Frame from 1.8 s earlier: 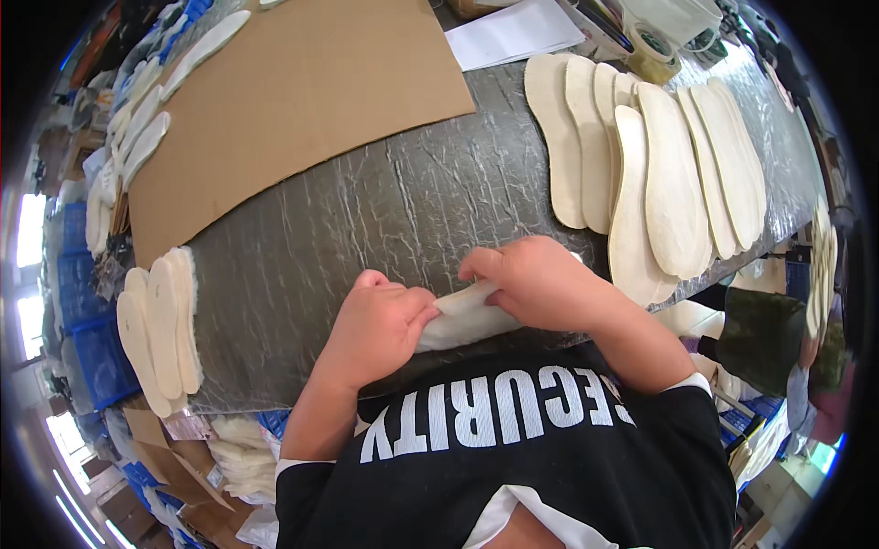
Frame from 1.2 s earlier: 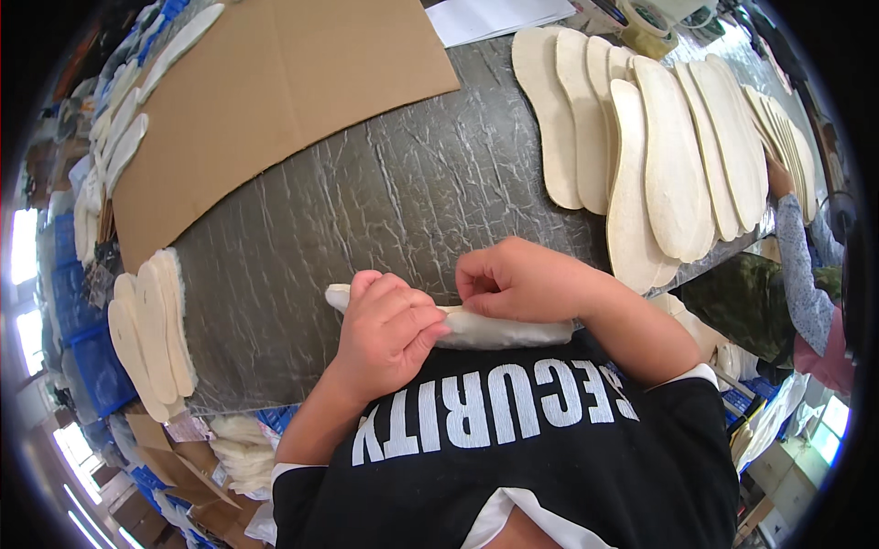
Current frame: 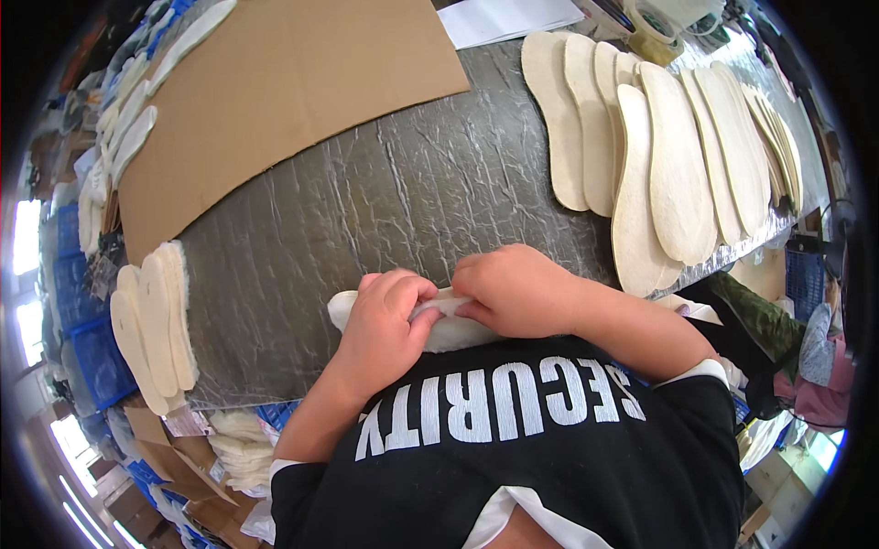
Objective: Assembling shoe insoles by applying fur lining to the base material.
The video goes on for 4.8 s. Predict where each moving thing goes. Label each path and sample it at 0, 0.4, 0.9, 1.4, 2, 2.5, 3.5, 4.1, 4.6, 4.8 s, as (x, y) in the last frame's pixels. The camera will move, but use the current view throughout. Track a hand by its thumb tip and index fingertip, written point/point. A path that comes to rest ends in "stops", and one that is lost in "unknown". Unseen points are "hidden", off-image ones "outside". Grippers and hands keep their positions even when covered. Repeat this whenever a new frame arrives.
fur-lined insole: (450, 321) (448, 328) (451, 336) (460, 328) (450, 266) (449, 260) (151, 327) (147, 339) stops
beige insole base: (679, 165) (679, 165) (679, 165) (679, 165) (679, 165) (679, 165) (679, 165) (749, 132) (401, 282) (411, 283)
left hand: (432, 319)/(427, 299) (426, 341)/(418, 329) (440, 347)/(439, 328) (435, 337)/(440, 326) (436, 311)/(429, 246) (426, 286)/(413, 225) (160, 295)/(151, 289) (599, 227)/(609, 212) (231, 255)/(230, 260) (220, 175)/(218, 181)
right hand: (468, 316)/(469, 300) (482, 333)/(484, 319) (493, 348)/(491, 333) (497, 330)/(490, 309) (472, 311)/(453, 262) (479, 314)/(454, 248) (590, 243)/(603, 228) (765, 154)/(772, 148) (517, 271)/(489, 256) (511, 262)/(485, 242)

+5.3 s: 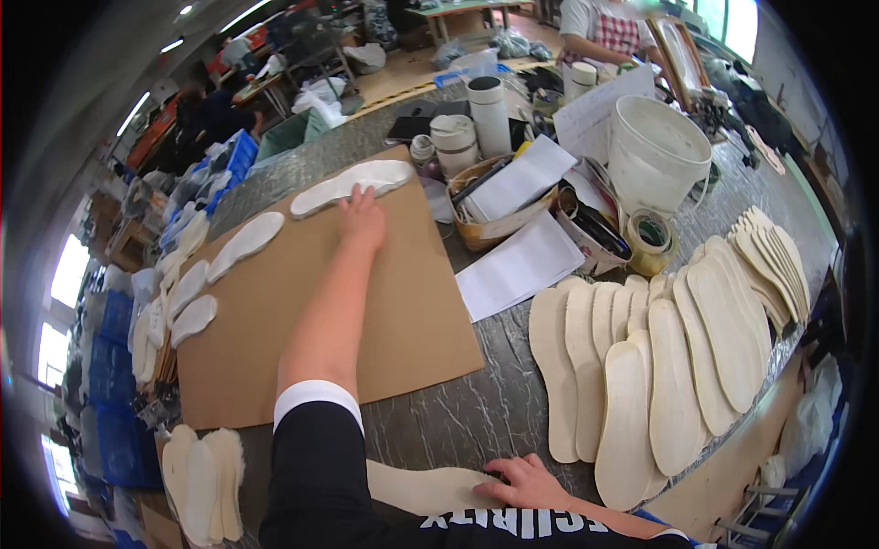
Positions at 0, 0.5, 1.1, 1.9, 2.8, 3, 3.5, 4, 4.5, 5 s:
beige insole base: (433, 489) (423, 491) (448, 525) (441, 533) (449, 495) (449, 492) (448, 492) (449, 492) (446, 489) (455, 486)
white fur lining: (352, 185) (435, 318) (455, 462) (470, 528) (501, 523) (503, 517) (505, 518) stops
left hand: (373, 215)/(372, 206) (440, 362)/(438, 363) (410, 461)/(411, 429) (420, 545)/(404, 523) (423, 525)/(426, 496) (422, 524)/(427, 495) (417, 526)/(425, 494) (423, 527)/(426, 494) (424, 529)/(431, 494) (435, 530)/(441, 493)
right hand: (491, 505)/(474, 489) (492, 519)/(477, 493) (515, 528)/(513, 521) (499, 515)/(502, 508) (533, 506)/(522, 479) (529, 507)/(519, 482) (526, 508)/(517, 482) (526, 509)/(517, 482) (486, 548)/(459, 523) (481, 541)/(458, 515)

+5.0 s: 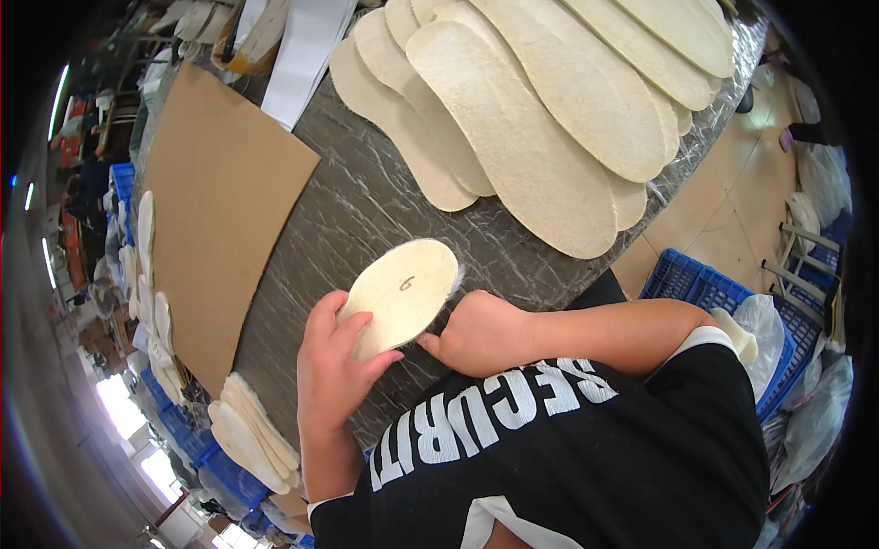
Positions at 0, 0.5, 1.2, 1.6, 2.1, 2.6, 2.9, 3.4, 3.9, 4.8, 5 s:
beige insole base: (393, 301) (397, 295) (403, 297) (405, 297) (408, 293) (403, 314) (406, 315) (392, 315) (394, 340) (405, 332) (404, 331)
white fur lining: (429, 318) (431, 318) (424, 326) (426, 330) (428, 327) (408, 344) (404, 355) (346, 324) (387, 329) (370, 338) (367, 339)
left hand: (392, 362)/(364, 319) (393, 355)/(367, 311) (396, 355)/(373, 312) (401, 355)/(378, 309) (406, 350)/(385, 304) (372, 355)/(344, 327) (355, 364)/(350, 354) (344, 351)/(352, 341) (372, 345)/(377, 343) (372, 359)/(382, 355) (368, 358)/(380, 356)
right hand: (455, 352)/(418, 332) (479, 338)/(463, 325) (467, 335)/(443, 320) (462, 339)/(451, 328) (478, 321)/(467, 310) (462, 329)/(393, 278) (444, 343)/(371, 294) (369, 328)/(363, 319) (382, 341)/(384, 333) (376, 324)/(392, 318) (376, 324)/(392, 318)

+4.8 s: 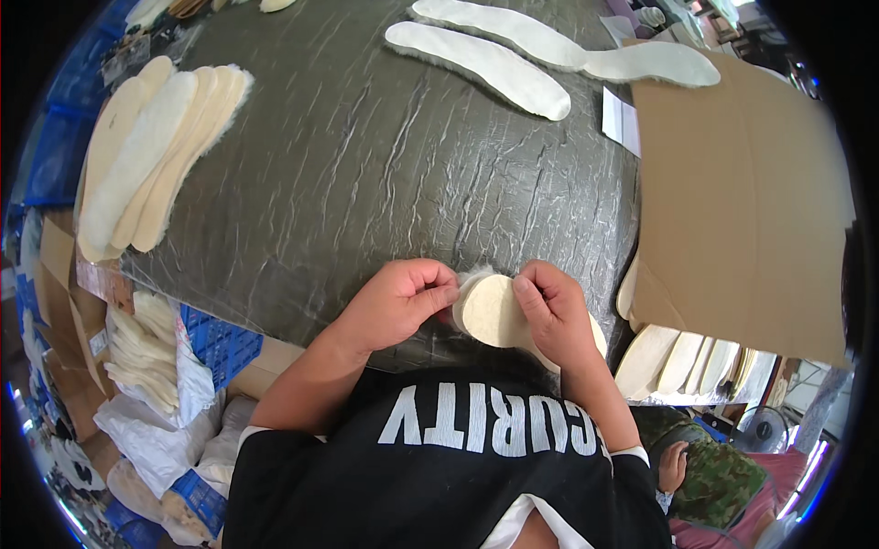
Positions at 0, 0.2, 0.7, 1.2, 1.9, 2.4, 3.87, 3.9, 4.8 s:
beige insole base: (522, 318) (522, 317) (523, 317) (523, 317) (503, 327) (500, 336) (494, 342) (494, 342) (518, 357)
white fur lining: (474, 279) (474, 277) (474, 277) (474, 277) (486, 298) (479, 316) (466, 322) (466, 322) (504, 335)
left hand: (451, 291)/(458, 299) (458, 290)/(461, 299) (461, 292)/(464, 302) (462, 291)/(462, 303) (402, 320)/(398, 310) (439, 312)/(436, 303) (426, 342)/(426, 316) (425, 341)/(427, 319) (478, 359)/(489, 344)
right hand: (510, 285)/(515, 295) (510, 285)/(515, 295) (510, 285)/(515, 295) (508, 285)/(517, 293) (503, 319)/(521, 308) (487, 343)/(503, 332) (487, 334)/(495, 333) (487, 335)/(495, 334) (522, 349)/(517, 341)

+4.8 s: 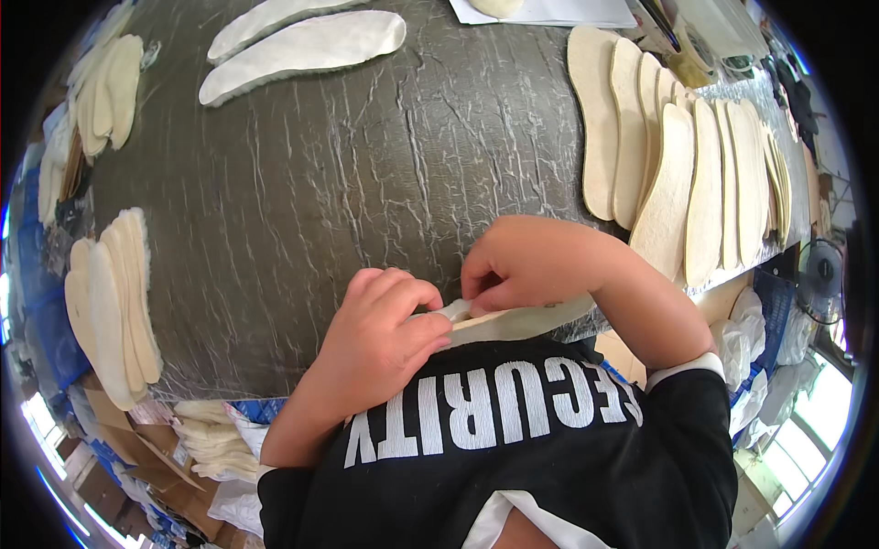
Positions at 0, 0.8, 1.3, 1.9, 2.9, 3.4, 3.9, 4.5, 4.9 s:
beige insole base: (483, 325) (480, 326) (474, 331) (461, 270) (460, 218) (487, 286) (485, 291) (461, 301) (435, 298)
white fur lining: (457, 309) (459, 310) (468, 316) (450, 249) (441, 206) (484, 310) (481, 317) (463, 326) (434, 334)
left hand: (439, 346)/(437, 330) (435, 325)/(430, 317) (442, 333)/(437, 323) (427, 306)/(413, 290) (427, 207)/(429, 208) (439, 297)/(451, 281) (433, 316)/(428, 306) (417, 327)/(419, 299) (388, 320)/(382, 293)
right hand: (485, 315)/(483, 303) (473, 312)/(476, 306) (489, 340)/(483, 315) (498, 246)/(499, 232) (451, 159)/(447, 169) (447, 278)/(455, 277) (440, 302)/(445, 291) (428, 292)/(428, 282) (446, 324)/(450, 299)

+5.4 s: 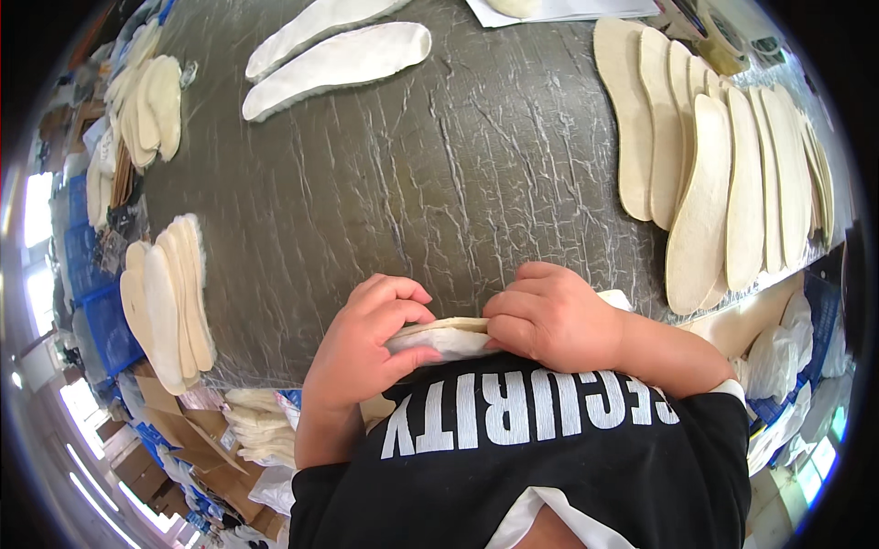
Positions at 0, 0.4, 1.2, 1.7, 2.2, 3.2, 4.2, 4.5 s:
beige insole base: (474, 325) (468, 314) (466, 330) (465, 335) (470, 338) (493, 320) (493, 306) (492, 308)
white fur lining: (467, 343) (460, 341) (463, 347) (464, 351) (472, 353) (492, 336) stops
left hand: (431, 356)/(421, 325) (424, 335)/(418, 318) (429, 344)/(413, 345) (437, 346)/(416, 350) (469, 378)/(440, 332) (442, 339)/(445, 329) (464, 318)/(453, 318) (466, 324)/(459, 324)
right hand: (497, 350)/(506, 334) (497, 342)/(496, 330) (497, 351)/(501, 335) (506, 349)/(511, 338) (510, 350)/(513, 339) (517, 334)/(526, 315) (514, 324)/(531, 312) (518, 326)/(532, 316)

